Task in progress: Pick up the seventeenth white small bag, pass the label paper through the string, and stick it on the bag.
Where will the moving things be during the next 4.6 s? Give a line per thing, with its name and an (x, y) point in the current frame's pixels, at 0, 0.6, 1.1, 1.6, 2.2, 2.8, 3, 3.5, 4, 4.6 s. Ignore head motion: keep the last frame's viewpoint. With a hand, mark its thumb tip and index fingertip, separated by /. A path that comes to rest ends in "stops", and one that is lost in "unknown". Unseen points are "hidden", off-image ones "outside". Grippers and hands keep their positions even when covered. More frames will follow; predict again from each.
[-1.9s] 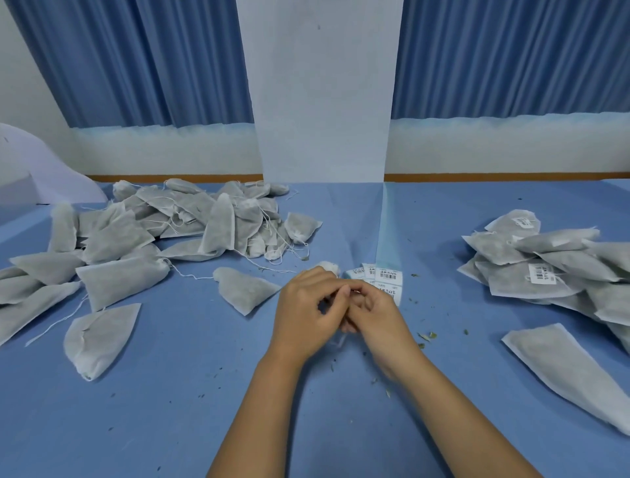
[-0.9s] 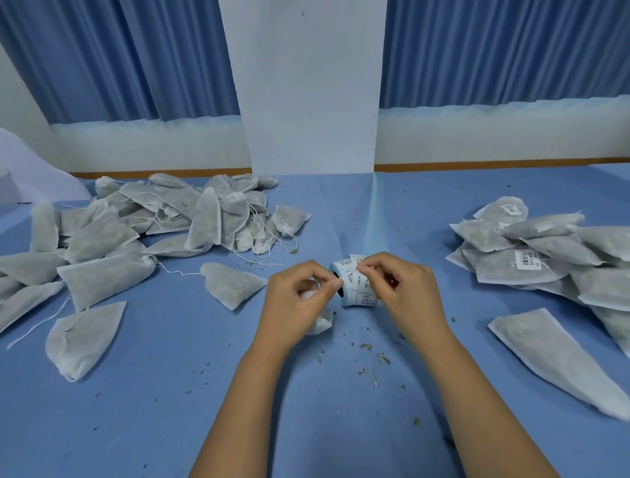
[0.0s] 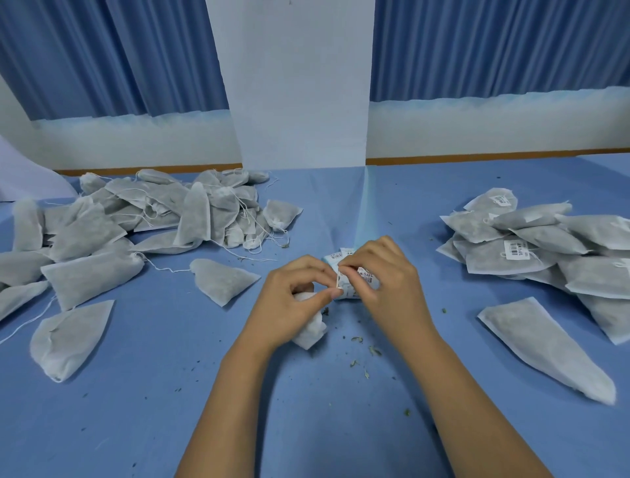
small white drawstring bag: (309, 323) (312, 313) (317, 316) (313, 323) (311, 329) (312, 320) (315, 322) (314, 328) (302, 331) (302, 305)
left hand: (339, 288)/(337, 292) (322, 268)/(326, 275) (332, 272)/(336, 278) (327, 266)/(333, 274) (329, 275)/(333, 278) (321, 272)/(329, 274) (327, 271)/(331, 276) (327, 266)/(335, 276) (329, 275)/(334, 289) (294, 256)/(293, 275)
right hand: (347, 263)/(347, 268) (328, 274)/(327, 285) (340, 269)/(341, 276) (344, 264)/(341, 272) (352, 260)/(349, 264) (328, 268)/(333, 275) (335, 270)/(334, 275) (330, 268)/(337, 271) (383, 247)/(378, 252) (308, 288)/(307, 293)

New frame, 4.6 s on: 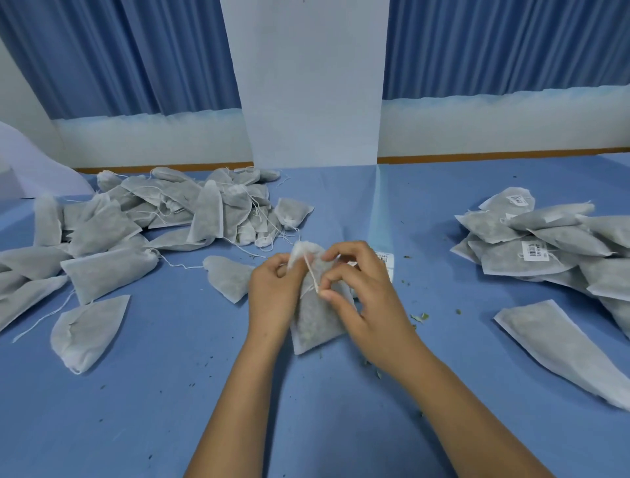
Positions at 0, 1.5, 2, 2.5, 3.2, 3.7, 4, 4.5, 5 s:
small white drawstring bag: (315, 304) (350, 262) (296, 279) (341, 306) (342, 303) (347, 306) (347, 305) (395, 310) (510, 314)
roll of barcode labels: (379, 270) (367, 282) (359, 273) (368, 273) stops
white barcode label: hidden hidden (300, 246) (354, 278) (364, 260) (342, 271) (347, 270) (397, 284) (516, 281)
left hand: (307, 254)/(306, 273) (359, 266)/(363, 255) (287, 243)/(297, 244) (349, 264)/(352, 266) (351, 271)/(348, 270) (359, 289)/(361, 252) (355, 271)/(357, 245) (407, 266)/(379, 227) (544, 281)/(516, 269)
right hand: (322, 287)/(321, 292) (369, 268)/(364, 270) (377, 269)/(381, 268) (359, 264)/(358, 265) (383, 252)/(378, 247) (359, 272)/(358, 271) (367, 270)/(357, 264) (409, 273)/(415, 277) (560, 293)/(547, 310)

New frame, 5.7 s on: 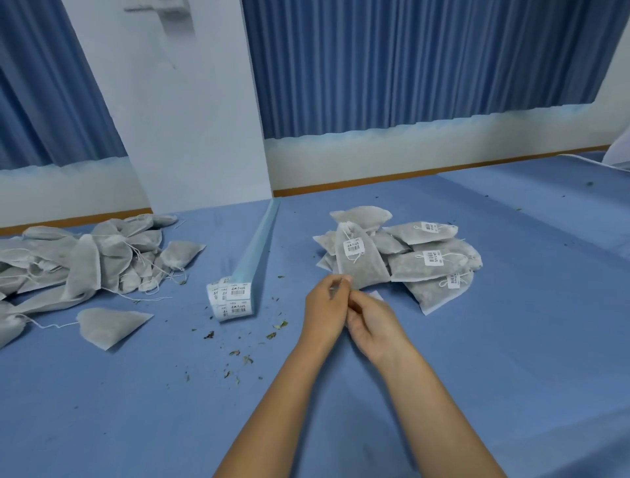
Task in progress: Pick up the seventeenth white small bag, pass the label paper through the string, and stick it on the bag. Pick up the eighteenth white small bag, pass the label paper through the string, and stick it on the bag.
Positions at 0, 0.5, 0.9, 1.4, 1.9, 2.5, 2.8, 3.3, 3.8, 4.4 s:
small white drawstring bag: (110, 326) (110, 326) (131, 317) (170, 334) (142, 336) (175, 327) (168, 338) (187, 337) (181, 336) (178, 341)
left hand: (344, 279)/(352, 279) (154, 305)/(167, 296) (132, 321)/(123, 324) (157, 333)/(164, 329) (201, 297)/(201, 293) (205, 309)/(198, 317) (183, 292)/(186, 286) (216, 317)/(215, 315) (196, 298)/(194, 300) (192, 295)/(192, 304)
right hand: (339, 294)/(331, 288) (195, 333)/(183, 333) (169, 351)/(163, 351) (198, 315)/(175, 300) (204, 301)/(190, 312) (227, 276)/(218, 284) (197, 307)/(193, 317) (213, 291)/(208, 299) (201, 305)/(196, 315) (197, 291)/(204, 294)

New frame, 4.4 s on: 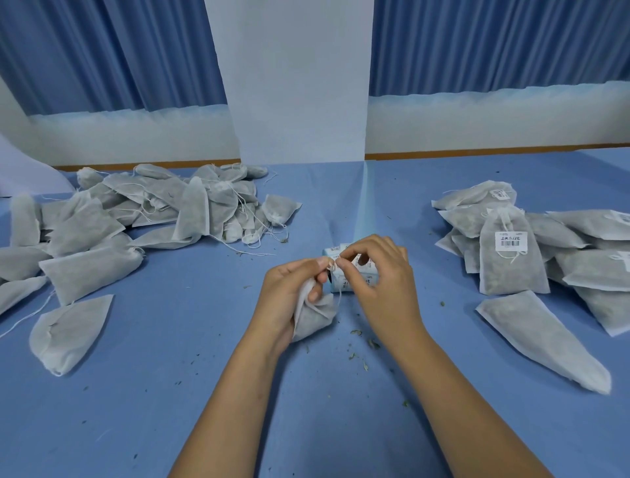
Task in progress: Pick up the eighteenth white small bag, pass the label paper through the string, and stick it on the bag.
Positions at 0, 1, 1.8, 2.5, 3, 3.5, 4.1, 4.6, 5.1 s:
small white drawstring bag: (313, 311) (315, 301) (296, 289) (303, 259) (335, 263) (311, 256) (314, 261) (301, 290) (324, 307)
white barcode label: hidden hidden hidden hidden hidden hidden (322, 261) (308, 255) (352, 279)
left hand: (325, 260)/(332, 272) (327, 280)/(330, 281) (285, 243)/(283, 253) (297, 260)/(306, 243) (347, 272)/(344, 268) (315, 260)/(326, 258) (324, 266)/(330, 267) (292, 252)/(296, 254) (333, 269)/(335, 266)
right hand: (337, 258)/(343, 263) (407, 225)/(398, 233) (305, 291)/(303, 293) (363, 276)/(378, 274) (352, 270)/(350, 272) (353, 274)/(351, 276) (349, 277)/(350, 279) (381, 249)/(389, 254) (352, 264)/(352, 265)

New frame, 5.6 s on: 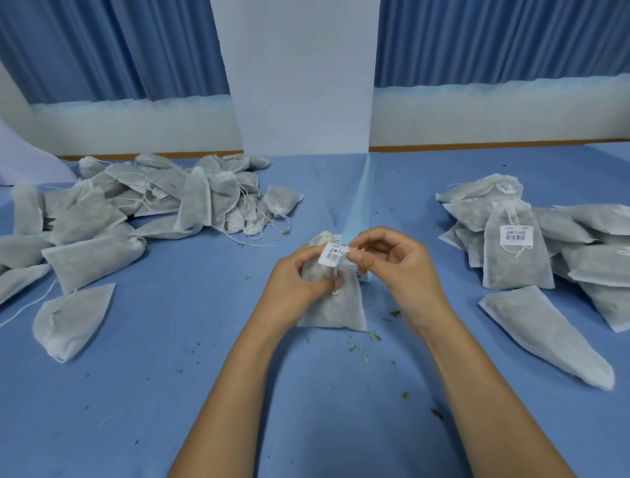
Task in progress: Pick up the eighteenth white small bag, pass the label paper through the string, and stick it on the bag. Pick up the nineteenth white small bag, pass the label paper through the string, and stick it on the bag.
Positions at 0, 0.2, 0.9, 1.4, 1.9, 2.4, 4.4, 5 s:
small white drawstring bag: (334, 296) (336, 295) (332, 276) (435, 277) (592, 244) (582, 292) stops
white barcode label: (334, 255) (332, 263) (334, 258) (450, 258) (629, 251) (605, 321) stops
bunch of white drawstring bags: (93, 256) (93, 256) (93, 256) (93, 256) (93, 256) (93, 256) (179, 261) (168, 283)
left hand: (347, 281)/(346, 252) (344, 284)/(345, 245) (342, 265)/(343, 229) (449, 246)/(420, 203) (559, 229)/(532, 216) (368, 262)/(402, 270) (150, 231)/(151, 239) (258, 264)/(253, 253)
right hand: (347, 254)/(352, 247) (341, 264)/(343, 257) (338, 264)/(344, 258) (465, 261)/(465, 272) (579, 259)/(572, 261) (361, 275)/(361, 269) (180, 220)/(184, 229) (264, 245)/(257, 243)

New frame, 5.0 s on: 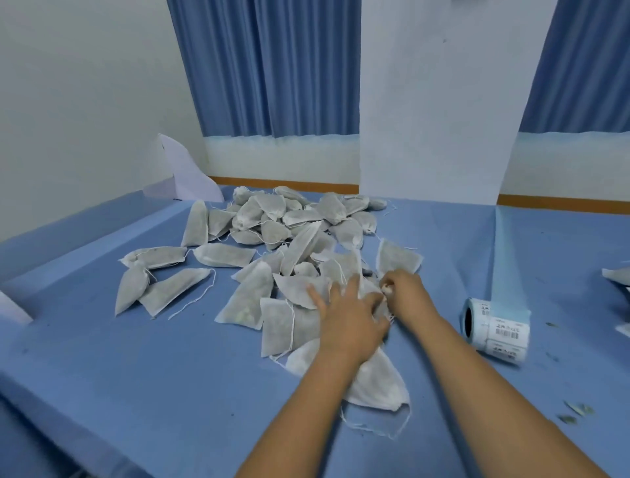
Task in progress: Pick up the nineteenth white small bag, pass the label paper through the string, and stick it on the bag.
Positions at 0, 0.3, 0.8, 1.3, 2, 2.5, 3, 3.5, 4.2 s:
small white drawstring bag: (376, 291) (394, 281) (504, 322) (494, 346) (486, 349) (474, 377) (486, 373) (486, 377) (493, 390)
left hand: (388, 313)/(380, 299) (375, 292)/(374, 261) (523, 326)/(521, 294) (540, 341)/(548, 342) (526, 340)/(546, 361) (519, 350)/(524, 338) (527, 328)/(536, 333) (518, 324)/(531, 331) (534, 336)/(553, 353)
right hand: (389, 293)/(380, 288) (412, 283)/(401, 275) (509, 315)/(502, 306) (544, 348)/(543, 352) (572, 323)/(575, 331) (543, 339)/(537, 343) (527, 336)/(536, 344) (526, 327)/(534, 337) (530, 329)/(527, 335)

